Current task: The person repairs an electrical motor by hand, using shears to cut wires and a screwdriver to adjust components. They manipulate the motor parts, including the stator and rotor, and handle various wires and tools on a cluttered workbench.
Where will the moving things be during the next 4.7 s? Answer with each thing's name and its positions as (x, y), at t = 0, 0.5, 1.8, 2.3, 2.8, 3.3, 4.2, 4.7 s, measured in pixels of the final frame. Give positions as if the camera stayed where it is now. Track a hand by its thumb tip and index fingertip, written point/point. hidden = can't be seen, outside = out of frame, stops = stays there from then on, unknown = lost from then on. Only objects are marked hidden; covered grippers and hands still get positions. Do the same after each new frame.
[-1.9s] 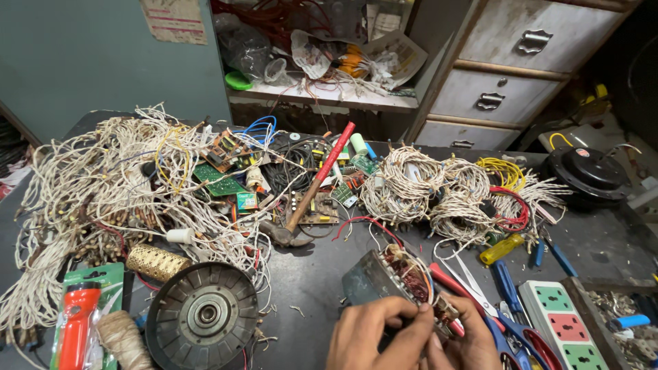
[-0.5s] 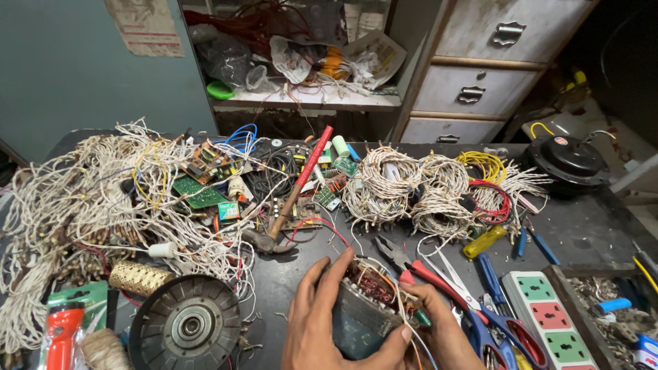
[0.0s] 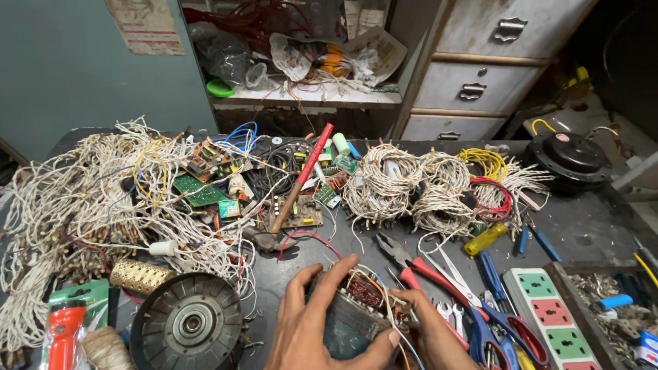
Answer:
grey motor stator with copper windings and lead wires: (360, 317) (354, 315) (360, 317) (360, 317) (363, 314) (373, 304) (392, 304) (378, 300)
short thin piece of tying string: hidden hidden hidden hidden (441, 314) (450, 293) (431, 292) (421, 294)
left hand: (386, 341)/(349, 254) (382, 334)/(348, 255) (383, 336)/(349, 257) (393, 341)/(360, 259) (398, 344)/(365, 262) (403, 338)/(371, 260) (421, 333)/(399, 273) (410, 310)/(405, 291)
right hand: (405, 298)/(384, 301) (406, 293)/(400, 289) outside/(407, 350) (457, 304)/(451, 301) (470, 306)/(460, 296) (473, 287)/(461, 280) (456, 291)/(440, 279) (447, 293)/(433, 284)

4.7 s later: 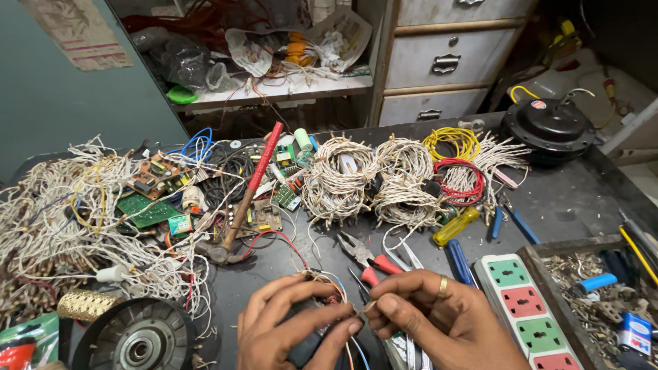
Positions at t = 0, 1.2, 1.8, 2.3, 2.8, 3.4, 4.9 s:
grey motor stator with copper windings and lead wires: (314, 321) (317, 355) (319, 353) (321, 343) (322, 340) (322, 336) (320, 335)
short thin piece of tying string: (366, 307) (373, 322) (368, 324) (363, 322) (382, 332) (355, 328) (351, 325)
left hand: (351, 328)/(343, 308) (340, 331)/(337, 319) (337, 332)/(334, 323) (334, 328)/(330, 320) (328, 320)/(323, 301) stops
right hand: (392, 305)/(381, 294) (393, 335)/(384, 315) (396, 325)/(398, 339) (387, 338)/(377, 317) (377, 347)/(371, 329) (370, 348)/(362, 323) (364, 344)/(366, 329)

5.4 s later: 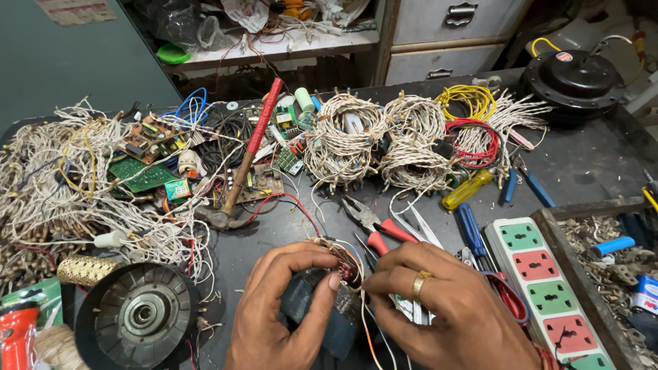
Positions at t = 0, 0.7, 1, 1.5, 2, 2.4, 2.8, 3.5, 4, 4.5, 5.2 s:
right hand: (375, 310)/(370, 288) (368, 314)/(354, 289) (400, 286)/(383, 256) (385, 255)/(366, 272) (384, 251)/(362, 278) (379, 285)/(382, 269) (385, 311)/(390, 295) (377, 316)/(387, 304) (376, 320)/(381, 306) (379, 319)/(362, 297) (367, 312)/(359, 289)

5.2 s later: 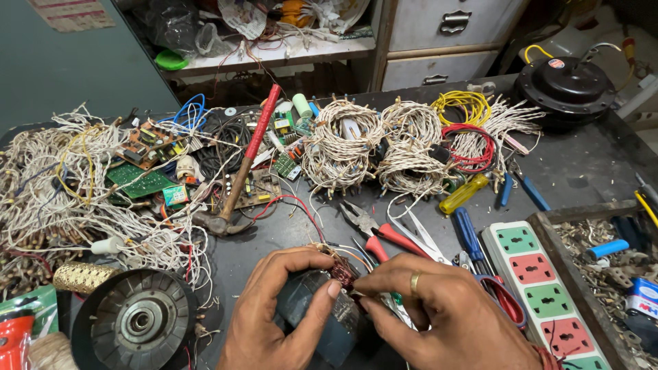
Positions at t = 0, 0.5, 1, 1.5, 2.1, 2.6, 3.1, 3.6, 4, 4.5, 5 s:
grey motor stator with copper windings and lead wires: (322, 302) (321, 302) (324, 301) (322, 302) (318, 299) (311, 296) (299, 295) (286, 302) (291, 306) (295, 305) (297, 303)
right hand: (367, 316)/(358, 293) (366, 316)/(353, 286) (389, 256)/(376, 245) (374, 277)/(365, 269) (363, 316)/(352, 274) (318, 360)/(340, 269) (304, 355)/(335, 271) (316, 355)/(324, 281) (329, 316)/(329, 288) (328, 315)/(335, 285) (352, 312)/(341, 286)

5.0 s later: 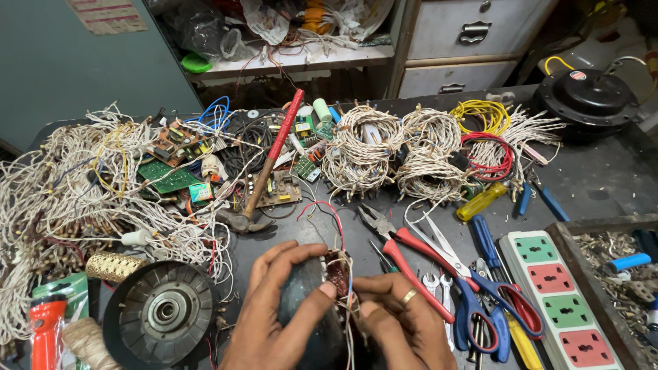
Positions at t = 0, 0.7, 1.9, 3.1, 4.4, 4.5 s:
grey motor stator with copper windings and lead wires: (317, 300) (295, 300) (287, 314) (310, 307) (317, 287) (316, 285)
left hand: (327, 294)/(318, 255) (323, 317)/(300, 259) (304, 339)/(294, 275) (339, 336)/(321, 272) (330, 339)/(355, 302) (326, 341)/(352, 302)
right hand: (369, 312)/(359, 286) (369, 340)/(331, 304) (326, 337)/(331, 271) (362, 315)/(349, 301) (371, 301)/(359, 291) (372, 300)/(358, 290)

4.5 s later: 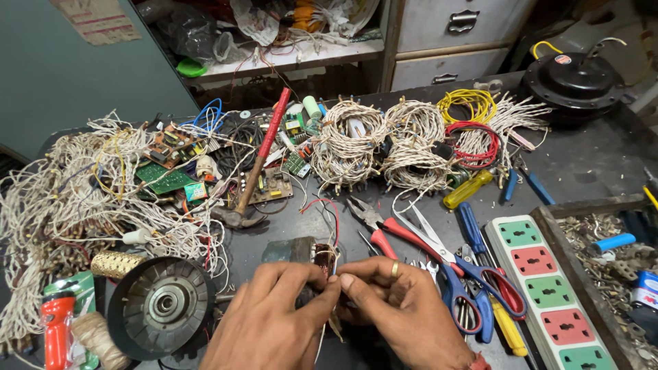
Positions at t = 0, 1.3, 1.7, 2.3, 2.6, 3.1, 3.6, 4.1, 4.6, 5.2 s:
grey motor stator with copper windings and lead wires: (299, 272) (308, 265) (310, 264) (314, 266) (315, 270) (321, 272) (317, 278) (320, 278) (315, 278) (314, 277)
short thin piece of tying string: hidden (348, 274) hidden hidden hidden hidden (353, 268) (354, 265) (354, 258) (348, 262)
left hand: (309, 323)/(332, 287) (335, 280)/(332, 256) (343, 278)/(337, 262) (343, 280)/(340, 267) (345, 282)/(340, 269) (342, 266)/(336, 251) (342, 263)/(333, 256) (343, 266)/(336, 257) (337, 270)/(332, 256) (338, 271)/(332, 263)
right hand: (352, 285)/(340, 277) (359, 268)/(352, 269) (361, 264)/(354, 265) (361, 256)/(353, 255) (353, 262)/(344, 258) (337, 304)/(333, 249) (340, 313)/(336, 251) (342, 321)/(333, 253) (345, 315)/(336, 290) (361, 271)/(351, 253)

